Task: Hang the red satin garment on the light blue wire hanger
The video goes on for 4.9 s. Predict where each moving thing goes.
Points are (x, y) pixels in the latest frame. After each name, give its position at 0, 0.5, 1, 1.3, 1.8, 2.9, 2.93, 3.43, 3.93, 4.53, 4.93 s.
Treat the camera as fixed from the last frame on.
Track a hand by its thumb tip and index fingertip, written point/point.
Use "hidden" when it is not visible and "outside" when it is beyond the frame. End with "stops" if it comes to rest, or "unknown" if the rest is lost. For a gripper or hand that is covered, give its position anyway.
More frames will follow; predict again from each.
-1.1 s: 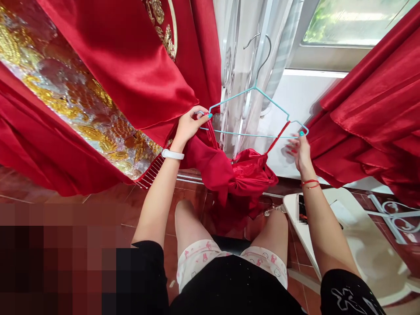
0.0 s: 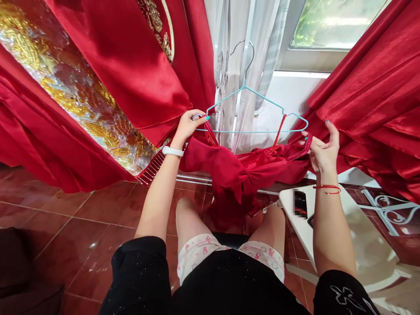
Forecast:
red satin garment: (238, 175) (237, 174) (238, 174) (234, 173) (234, 171) (231, 168) (231, 167) (232, 165) (238, 168) (239, 168) (242, 172)
left hand: (209, 120)/(205, 119) (210, 121)/(205, 121) (196, 148)/(186, 127) (203, 142)/(195, 133) (200, 140)/(195, 135) (191, 126)/(185, 131) (191, 127)/(185, 131) (190, 131)/(181, 138) (210, 120)/(211, 117) (214, 115)/(217, 107) (283, 114)/(284, 114)
right hand: (304, 138)/(326, 125) (281, 117)/(289, 100) (279, 118)/(280, 103) (269, 114)/(266, 102) (212, 126)/(211, 117) (200, 124)/(204, 125) (200, 124)/(205, 125) (200, 124)/(207, 126) (206, 126)/(207, 127) (289, 138)/(291, 131) (298, 132)/(301, 131)

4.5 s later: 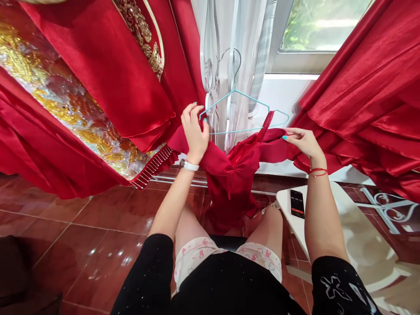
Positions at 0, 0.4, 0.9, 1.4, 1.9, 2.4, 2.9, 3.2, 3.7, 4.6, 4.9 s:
red satin garment: (232, 171) (236, 175) (238, 177) (237, 175) (232, 176) (227, 175) (230, 175) (228, 170) (227, 180) (232, 188) (227, 187)
left hand: (205, 119)/(207, 111) (273, 117)/(274, 116) (273, 116)/(274, 118) (270, 114)/(270, 119) (223, 124)/(229, 118) (202, 121)/(197, 114) (191, 123)/(195, 118) (176, 115)/(182, 113) (181, 134)/(185, 132) (184, 150)/(184, 154) (182, 151)/(185, 145)
right hand: (280, 140)/(282, 133) (289, 133)/(292, 132) (286, 105)/(284, 108) (271, 116)/(272, 116) (273, 117)/(270, 120) (256, 124)/(263, 117) (270, 116)/(263, 118) (290, 116)/(280, 111) (281, 138)/(278, 137) (267, 127)/(271, 132) (260, 136)/(261, 127)

